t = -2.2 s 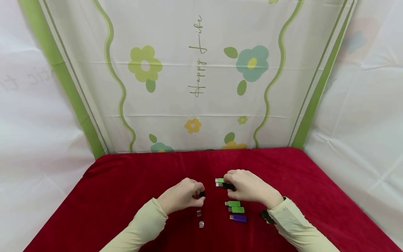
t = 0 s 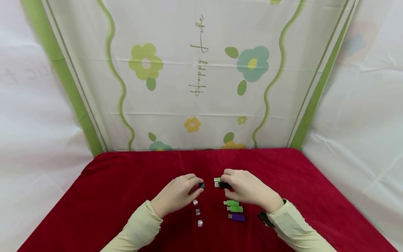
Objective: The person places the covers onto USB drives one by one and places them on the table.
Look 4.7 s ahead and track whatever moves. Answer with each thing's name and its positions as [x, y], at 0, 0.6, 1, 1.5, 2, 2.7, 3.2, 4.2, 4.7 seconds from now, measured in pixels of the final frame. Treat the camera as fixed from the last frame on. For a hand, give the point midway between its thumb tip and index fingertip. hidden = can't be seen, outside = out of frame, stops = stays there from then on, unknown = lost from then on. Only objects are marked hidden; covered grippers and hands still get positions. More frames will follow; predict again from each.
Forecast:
black USB drive: [224, 185] [224, 187] [222, 188] [221, 191] [219, 192] stops
dark USB cap: [201, 185] [203, 187] [204, 188] [206, 190] [208, 192] stops
left hand: [202, 190] [204, 193] [205, 194] [207, 196] [208, 197] stops
right hand: [227, 190] [227, 192] [227, 194] [225, 195] [224, 196] [223, 198] stops

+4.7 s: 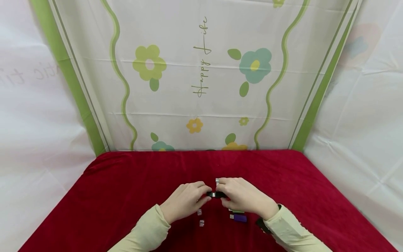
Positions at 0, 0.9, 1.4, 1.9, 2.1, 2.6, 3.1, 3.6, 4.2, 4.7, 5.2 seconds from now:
black USB drive: [220, 195] [219, 193] [217, 191] [218, 191] [218, 192] [226, 187] stops
dark USB cap: [210, 194] [212, 192] [211, 190] [212, 191] [212, 192] [219, 187] stops
left hand: [210, 199] [210, 197] [209, 195] [210, 196] [210, 197] [205, 196] [203, 197] [203, 198] [201, 198] [203, 199] [204, 201]
right hand: [222, 198] [221, 198] [217, 196] [217, 196] [218, 197] [228, 192] [226, 190] [230, 189] [235, 195] [238, 198] [237, 202]

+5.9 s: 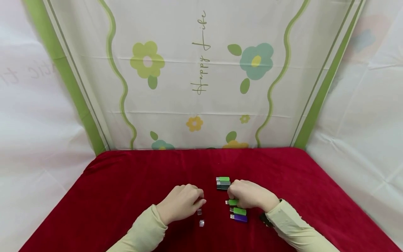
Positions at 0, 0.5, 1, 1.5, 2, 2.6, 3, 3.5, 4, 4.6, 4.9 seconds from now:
green USB drive: [232, 202] [232, 200] [232, 198] [230, 195] [230, 188] [228, 189] [228, 189] [229, 188] [228, 189] [227, 189] [225, 191]
clear USB cap: [198, 202] [198, 202] [198, 202] [198, 202] [198, 202] [198, 201] [198, 199] [202, 194] [206, 191] stops
left hand: [203, 205] [203, 205] [199, 205] [189, 198] [195, 203] [196, 205] [196, 204] [200, 199] [206, 197] stops
right hand: [241, 200] [239, 203] [238, 201] [236, 198] [234, 192] [232, 193] [231, 194] [231, 192] [231, 193] [230, 193] [229, 195]

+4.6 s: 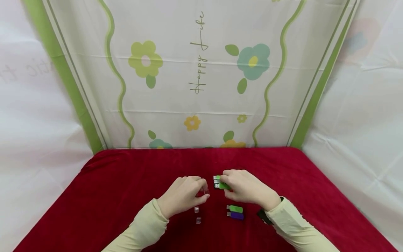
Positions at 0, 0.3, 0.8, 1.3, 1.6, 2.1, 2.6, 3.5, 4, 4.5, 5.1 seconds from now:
green USB drive: [224, 186] [221, 188] [218, 192] stops
right hand: [227, 191] [225, 193] [221, 197] [221, 197] stops

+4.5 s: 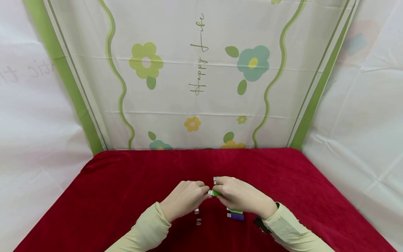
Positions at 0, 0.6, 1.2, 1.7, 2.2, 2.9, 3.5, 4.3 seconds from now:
green USB drive: [216, 193] [218, 195] [219, 194] [225, 193] [221, 193] stops
clear USB cap: [210, 193] [211, 194] [212, 193] [220, 193] [216, 193] stops
left hand: [207, 200] [208, 201] [207, 200] [201, 193] [198, 193] [197, 197] [197, 199] [198, 202]
right hand: [218, 199] [219, 200] [222, 199] [230, 197] [225, 197] [235, 207] stops

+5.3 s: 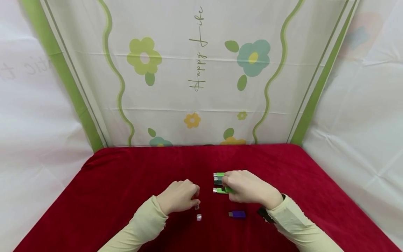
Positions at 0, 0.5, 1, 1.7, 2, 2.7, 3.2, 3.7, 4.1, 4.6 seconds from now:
clear USB cap: [197, 206] hidden hidden hidden hidden hidden [208, 188] [209, 189] [211, 187] [212, 187]
left hand: [197, 205] [195, 210] [196, 210] [196, 210] [195, 210] [194, 204] [208, 193] [210, 195] stops

